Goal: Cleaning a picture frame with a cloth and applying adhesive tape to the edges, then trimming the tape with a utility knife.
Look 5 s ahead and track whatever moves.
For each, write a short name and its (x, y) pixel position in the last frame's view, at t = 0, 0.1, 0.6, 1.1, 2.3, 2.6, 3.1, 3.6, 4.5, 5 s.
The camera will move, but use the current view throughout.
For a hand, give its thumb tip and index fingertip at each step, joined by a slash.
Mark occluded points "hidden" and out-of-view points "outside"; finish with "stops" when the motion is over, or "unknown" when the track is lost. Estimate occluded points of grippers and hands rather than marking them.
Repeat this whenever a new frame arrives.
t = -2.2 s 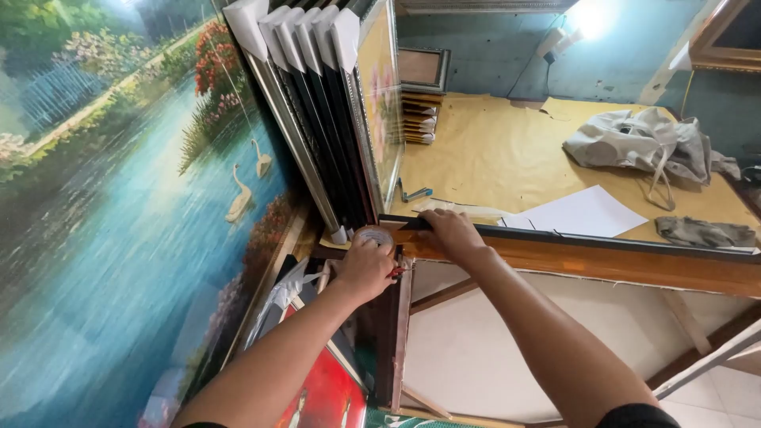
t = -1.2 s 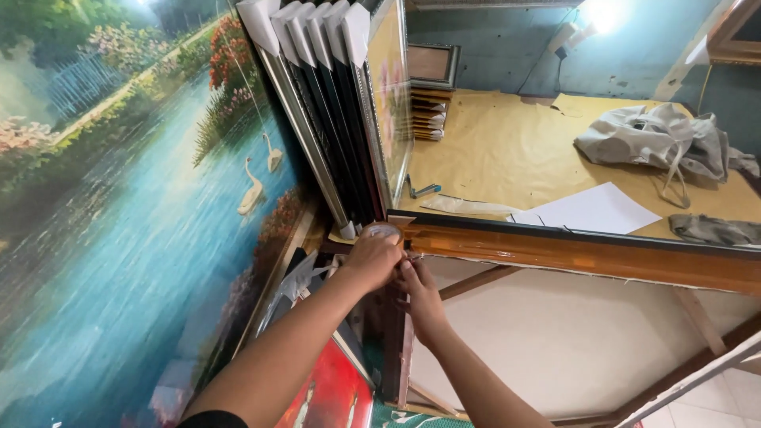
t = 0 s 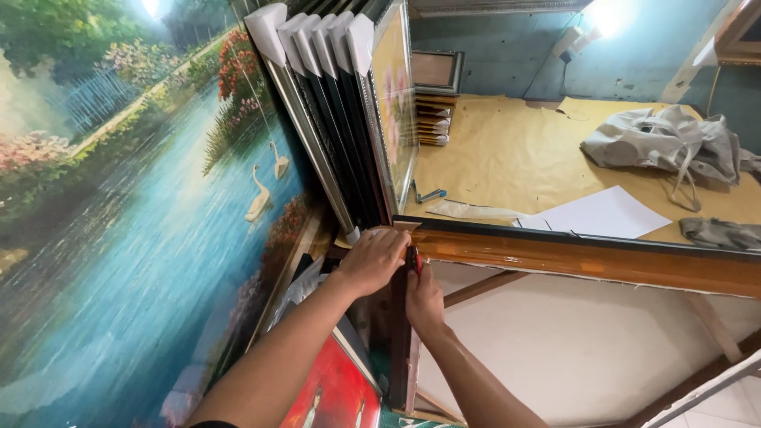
brown packing tape roll: (378, 234) (376, 234) (365, 230) (393, 306) outside outside outside outside outside outside
red utility knife: (415, 262) (414, 260) (409, 278) (437, 293) outside outside outside outside outside outside
small grey wiping cloth: (722, 234) (722, 234) (722, 234) (722, 234) (722, 234) (722, 234) (722, 234) outside outside outside
left hand: (402, 260)/(408, 238) (403, 260)/(407, 240) (388, 254)/(390, 244) (390, 286)/(404, 281) outside outside outside outside outside outside
right hand: (409, 271)/(414, 275) (409, 267)/(414, 275) (407, 291)/(412, 295) (438, 282)/(431, 283) outside outside outside outside outside outside

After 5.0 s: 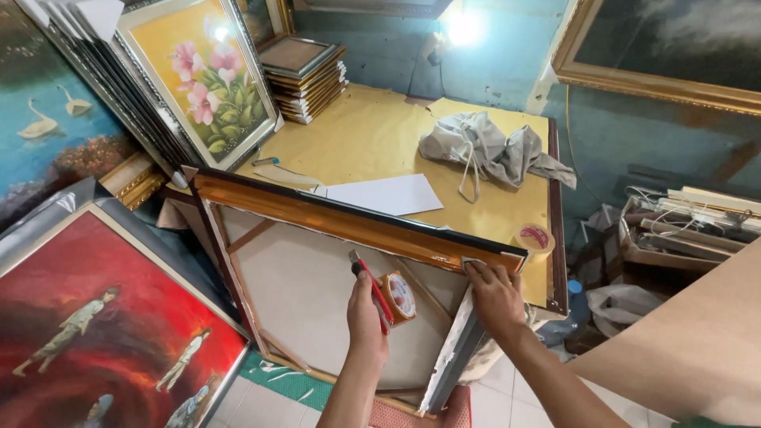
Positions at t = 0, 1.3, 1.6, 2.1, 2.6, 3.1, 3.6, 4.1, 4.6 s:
brown packing tape roll: (396, 297) (249, 221) (228, 208) (143, 185) (146, 183) (146, 192) (167, 180) (221, 193) (286, 189)
red utility knife: (373, 289) (233, 213) (210, 202) (127, 179) (131, 173) (135, 178) (157, 172) (215, 180) (279, 178)
small grey wiping cloth: (478, 269) (425, 264) (396, 254) (255, 213) (316, 235) (251, 209) (316, 234) (381, 233) (393, 244)
left hand: (361, 274)/(379, 281) (220, 199)/(241, 207) (200, 189)/(218, 198) (118, 167)/(134, 177) (122, 156)/(138, 167) (133, 171)/(145, 182) (153, 160)/(164, 172) (215, 167)/(222, 183) (282, 162)/(284, 181)
right hand: (477, 286)/(466, 262) (372, 244)/(349, 232) (338, 238)/(317, 220) (184, 200)/(167, 183) (270, 214)/(259, 204) (179, 200)/(173, 177) (249, 211)/(276, 192) (333, 200)/(375, 213) (349, 206)/(386, 218)

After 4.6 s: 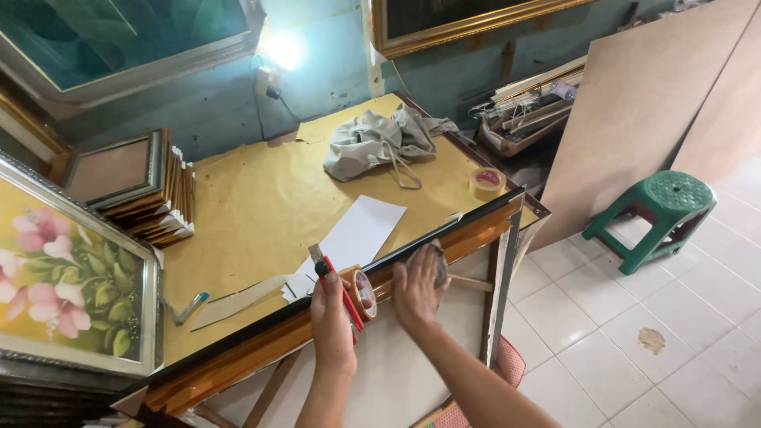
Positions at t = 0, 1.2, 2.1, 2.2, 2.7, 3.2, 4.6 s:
brown packing tape roll: (359, 294) (361, 212) stops
red utility knife: (340, 290) (394, 204) stops
small grey wiping cloth: (436, 264) (512, 220) (499, 242) (494, 256) (487, 262) (492, 253) (524, 218)
left hand: (331, 271)/(344, 288) (396, 210)/(387, 213) stops
right hand: (398, 261)/(426, 245) (479, 211)/(507, 201) (476, 212)/(510, 215) (461, 225)/(494, 222) (433, 247)/(467, 228) (442, 254)/(472, 227) (533, 216)/(533, 200)

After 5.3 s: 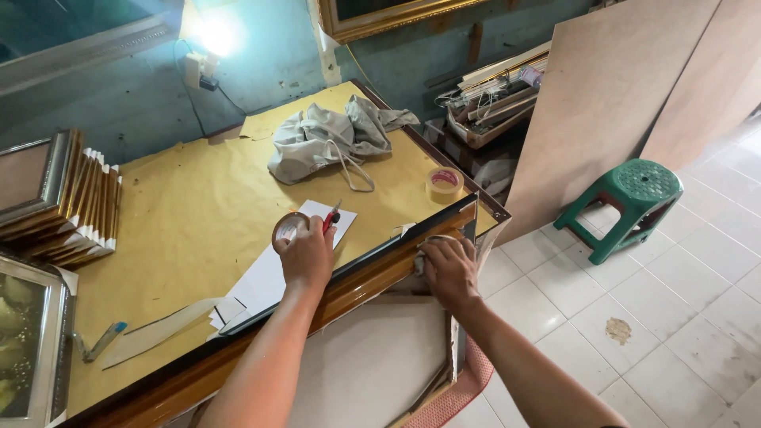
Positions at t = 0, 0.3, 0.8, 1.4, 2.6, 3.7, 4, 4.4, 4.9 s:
brown packing tape roll: (291, 232) (290, 233) (287, 234) (92, 335) outside outside outside outside outside
red utility knife: (329, 220) (329, 222) (328, 224) (149, 308) (45, 373) (32, 377) (31, 377) (31, 380) (42, 374)
small grey wiping cloth: (428, 254) (391, 281) (392, 308) (404, 289) outside outside outside outside outside
left hand: (332, 229)/(321, 231) (331, 230)/(320, 232) (331, 230)/(320, 230) (157, 319)/(141, 321) (50, 385)/(41, 384) (34, 393)/(31, 387) (32, 392)/(30, 385) (30, 395)/(30, 390) (42, 390)/(39, 385)
right hand: (423, 258)/(420, 248) (388, 288)/(381, 279) (322, 331)/(314, 336) (385, 298)/(375, 289) outside outside outside outside outside

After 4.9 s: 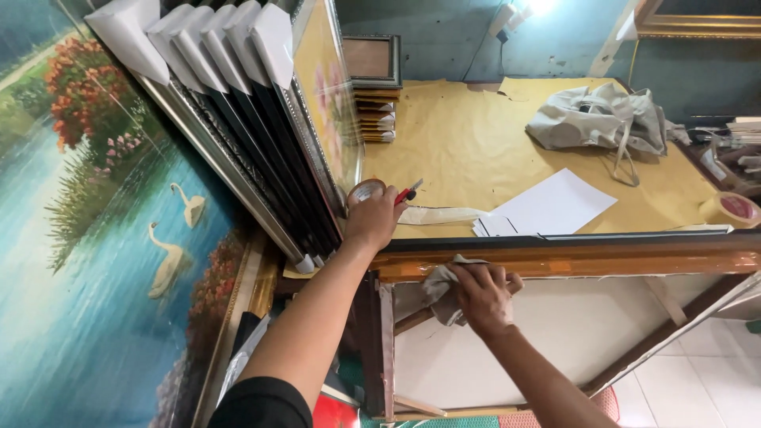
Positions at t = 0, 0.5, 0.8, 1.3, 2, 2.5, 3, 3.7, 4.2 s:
brown packing tape roll: (366, 195) (365, 196) (365, 195) (367, 192) (544, 186) hidden hidden hidden hidden
red utility knife: (405, 195) (402, 196) (403, 195) (403, 193) (572, 189) (620, 194) (717, 225) (754, 158) (697, 220)
small grey wiping cloth: (447, 289) (434, 297) (403, 284) (476, 292) (517, 300) (696, 301) outside (732, 147) (685, 175)
left hand: (405, 206)/(394, 203) (403, 206)/(392, 202) (404, 205)/(394, 201) (408, 202)/(393, 200) (589, 192)/(567, 195) (645, 199)/(628, 206) (755, 211)/(741, 220) outside (709, 202)/(685, 204)
right hand: (459, 286)/(452, 269) (447, 286)/(440, 271) (405, 284)/(398, 272) (499, 280)/(495, 271) (535, 279)/(539, 268) (729, 278)/(727, 266) outside outside (751, 222)/(736, 216)

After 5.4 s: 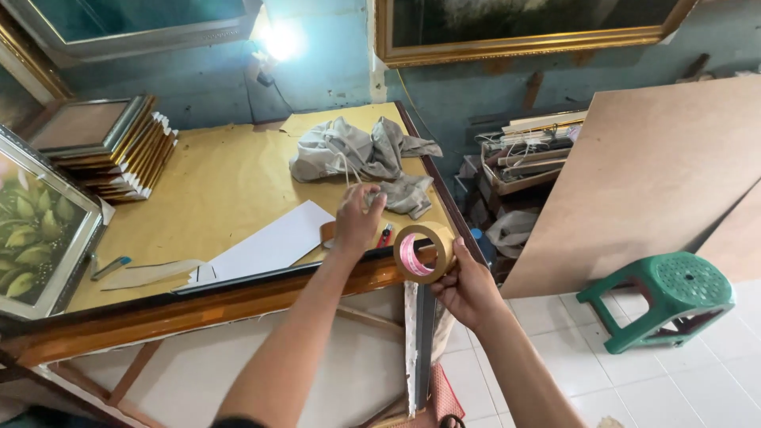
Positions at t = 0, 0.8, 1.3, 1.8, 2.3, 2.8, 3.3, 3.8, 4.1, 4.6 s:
beige masking tape roll: (423, 252) (364, 333) (391, 342) (388, 335) (342, 345) (263, 340) (266, 329) stops
left hand: (381, 196)/(378, 191) (368, 375)/(373, 348) (406, 383)/(399, 347) (402, 373)/(398, 339) (375, 368)/(352, 345) (297, 332)/(267, 345) (289, 322)/(266, 333) stops
right hand: (457, 238)/(442, 258) (376, 353)/(382, 308) (398, 357)/(403, 328) (401, 347)/(406, 329) (417, 305)/(418, 293) (418, 288)/(420, 285) (416, 281)/(418, 280) (416, 281)/(417, 281) (412, 274)/(416, 282) (412, 275)/(421, 292)

